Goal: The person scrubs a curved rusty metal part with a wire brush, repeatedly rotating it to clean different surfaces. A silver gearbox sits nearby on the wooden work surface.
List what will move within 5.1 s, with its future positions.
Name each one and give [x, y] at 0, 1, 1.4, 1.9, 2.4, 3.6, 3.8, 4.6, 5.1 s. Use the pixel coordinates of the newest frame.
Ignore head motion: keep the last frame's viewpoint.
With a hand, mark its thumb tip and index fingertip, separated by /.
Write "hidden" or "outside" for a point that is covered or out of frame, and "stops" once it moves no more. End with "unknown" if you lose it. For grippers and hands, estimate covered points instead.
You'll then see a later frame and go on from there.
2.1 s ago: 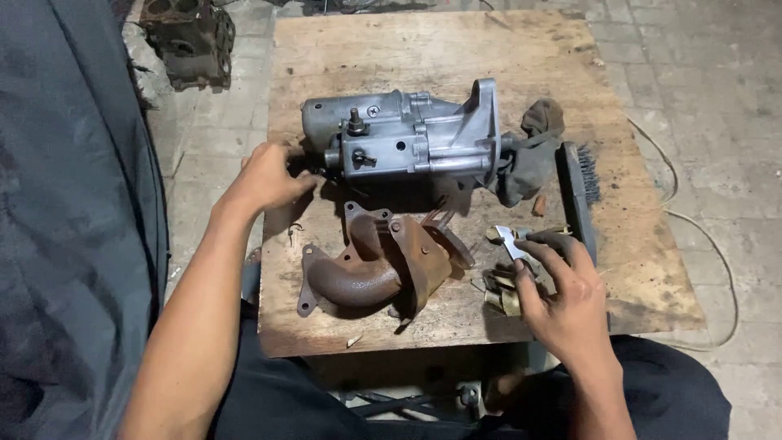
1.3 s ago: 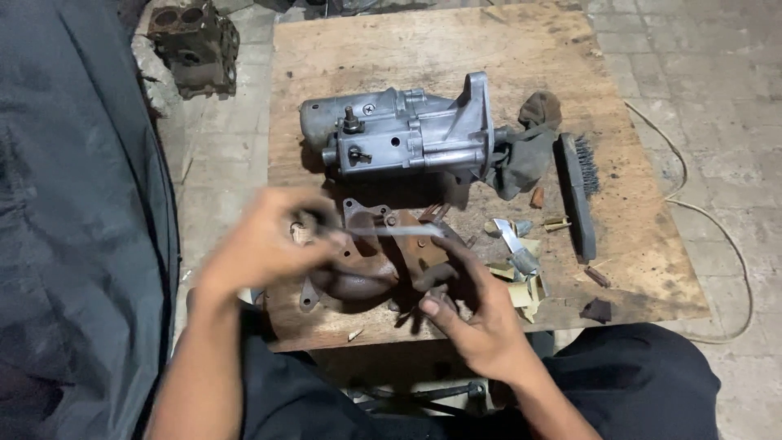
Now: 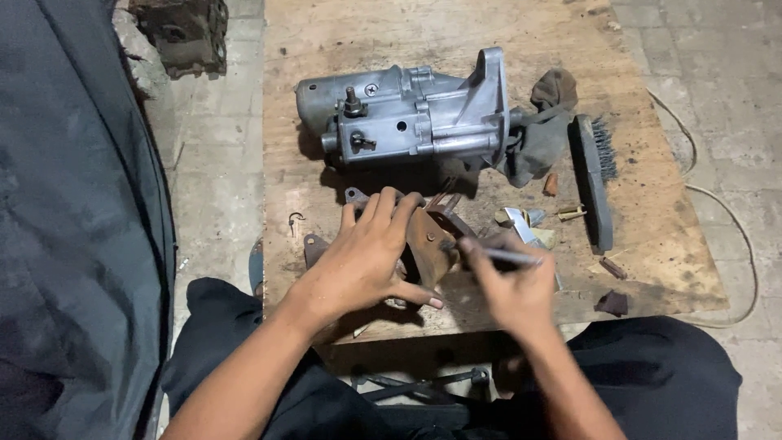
small silver-handled wire brush: [491, 253] [484, 270] [469, 274] [473, 275] [470, 269] [458, 287] [475, 280] [490, 265] [495, 268]
left hand: [435, 310]/[414, 192] [425, 312]/[411, 198] [424, 310]/[411, 197] [419, 310]/[409, 198] [419, 312]/[411, 200] [423, 315]/[408, 203] [422, 313]/[411, 201] [430, 314]/[412, 196] [429, 314]/[411, 196]
right hand: [465, 249]/[464, 257] [458, 251]/[452, 280] [440, 260]/[444, 291] [443, 255]/[450, 293] [445, 256]/[453, 290] [431, 271]/[437, 306] [447, 259]/[451, 295] [470, 247]/[477, 282] [468, 254]/[480, 291]

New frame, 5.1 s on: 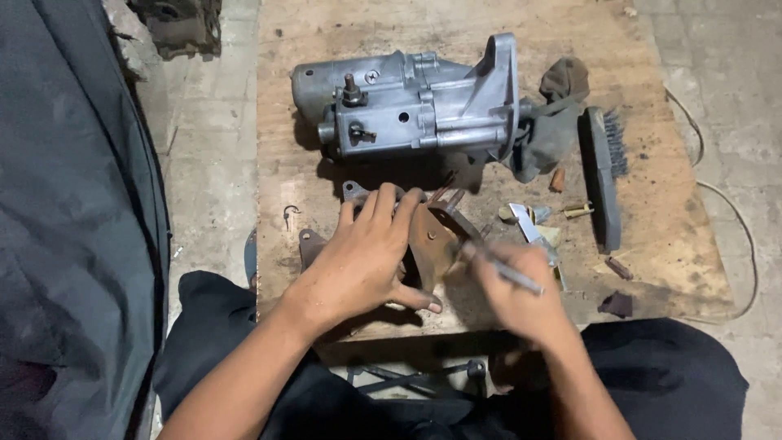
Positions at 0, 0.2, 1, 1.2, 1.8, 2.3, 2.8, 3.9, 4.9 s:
small silver-handled wire brush: [500, 266] [475, 297] [485, 291] [495, 269] [500, 277] [502, 272] [492, 295] [485, 306] [495, 281]
right hand: [472, 251]/[483, 289] [442, 289]/[438, 305] [465, 282]/[465, 310] [471, 254]/[478, 287] [477, 261]/[485, 296] [473, 262]/[488, 296] [462, 279]/[471, 314] [456, 291]/[464, 320] [472, 267]/[486, 302]

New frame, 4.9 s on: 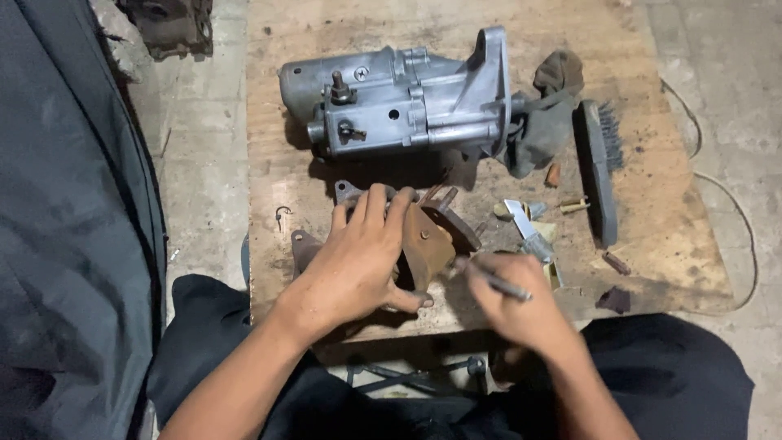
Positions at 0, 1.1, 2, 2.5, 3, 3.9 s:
small silver-handled wire brush: [491, 279] [494, 273] [485, 292] [492, 277] [484, 286] [490, 299]
right hand: [467, 265]/[482, 300] [470, 261]/[505, 292] [459, 277]/[471, 315] [465, 266]/[486, 301] [466, 276]/[476, 313] [456, 284]/[469, 316]

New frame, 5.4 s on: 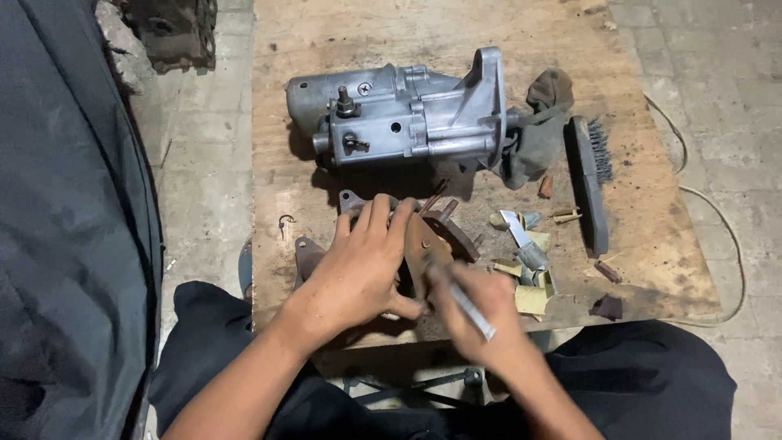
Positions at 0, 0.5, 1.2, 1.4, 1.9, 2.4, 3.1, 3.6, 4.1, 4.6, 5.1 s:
small silver-handled wire brush: [461, 297] [478, 275] [468, 294] [462, 299] [478, 275] [481, 270] [458, 296] [476, 272] [476, 268] [467, 284] [464, 276]
right hand: [435, 273]/[430, 298] [458, 251]/[456, 282] [452, 283]/[430, 282] [440, 279]/[440, 304] [457, 254]/[455, 283] [464, 254]/[462, 279] [430, 284]/[435, 307] [459, 251]/[455, 275] [458, 249]/[445, 266] [441, 274]/[441, 293] [439, 261]/[435, 284]

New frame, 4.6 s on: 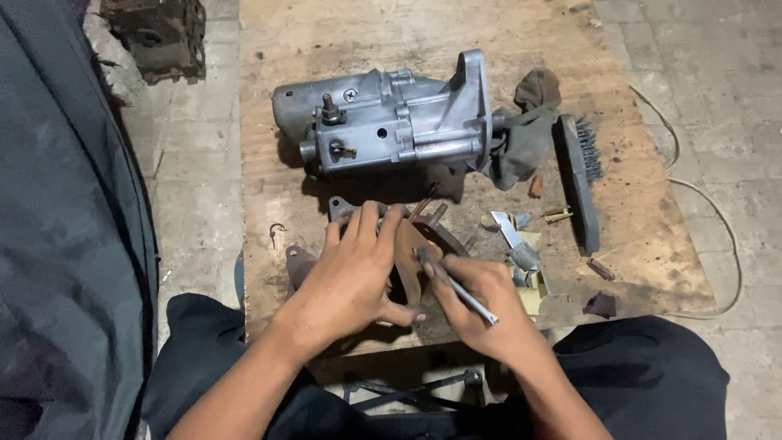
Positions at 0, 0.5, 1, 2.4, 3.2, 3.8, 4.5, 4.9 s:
small silver-handled wire brush: [457, 287] [454, 279] [447, 260] [452, 236] [516, 273] [451, 260] [452, 253] [471, 208]
left hand: [416, 325]/[399, 207] [417, 324]/[397, 205] [416, 321]/[393, 200] [405, 318]/[388, 218] [385, 330]/[400, 214] [404, 324]/[392, 206] [401, 317]/[398, 214] [405, 314]/[399, 213]
right hand: [431, 278]/[432, 297] [427, 265]/[425, 288] [416, 245]/[412, 252] [423, 219]/[437, 254] [494, 248]/[488, 267] [431, 231]/[443, 278] [448, 213]/[445, 224] [451, 198]/[459, 221]

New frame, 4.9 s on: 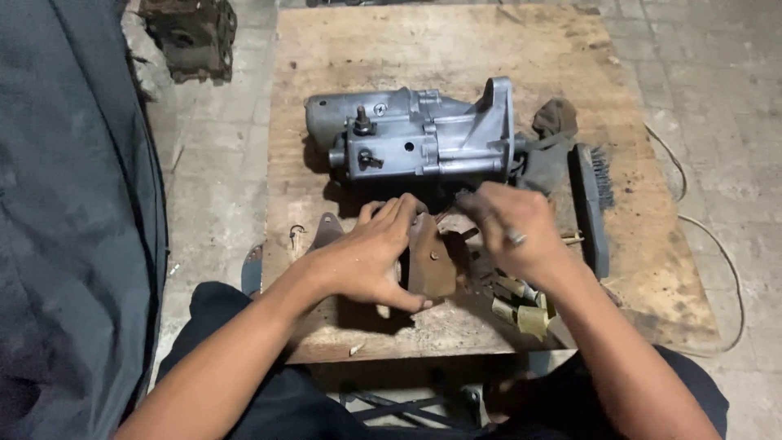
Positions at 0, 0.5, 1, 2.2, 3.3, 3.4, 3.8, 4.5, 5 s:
curved rusty metal manifold part: [404, 260] [402, 256] [399, 257] [400, 259] [392, 260] [390, 262] stops
small silver-handled wire brush: [489, 219] [470, 242] [469, 249] [476, 266] [463, 278] [456, 285] [449, 274] [437, 251] [436, 273]
left hand: [423, 312]/[421, 218] [421, 308]/[420, 217] [422, 309]/[423, 218] [425, 313]/[425, 216] [430, 321]/[417, 215] [431, 323]/[416, 224] [431, 315]/[412, 212] [412, 329]/[417, 215] [413, 332]/[413, 219]
right hand: [471, 208]/[476, 230] [450, 240]/[461, 269] [446, 235]/[458, 272] [454, 262]/[449, 252] [469, 280]/[462, 276] [454, 297]/[456, 275] [450, 271]/[441, 272] [431, 259]/[442, 257] [426, 280]/[433, 274]

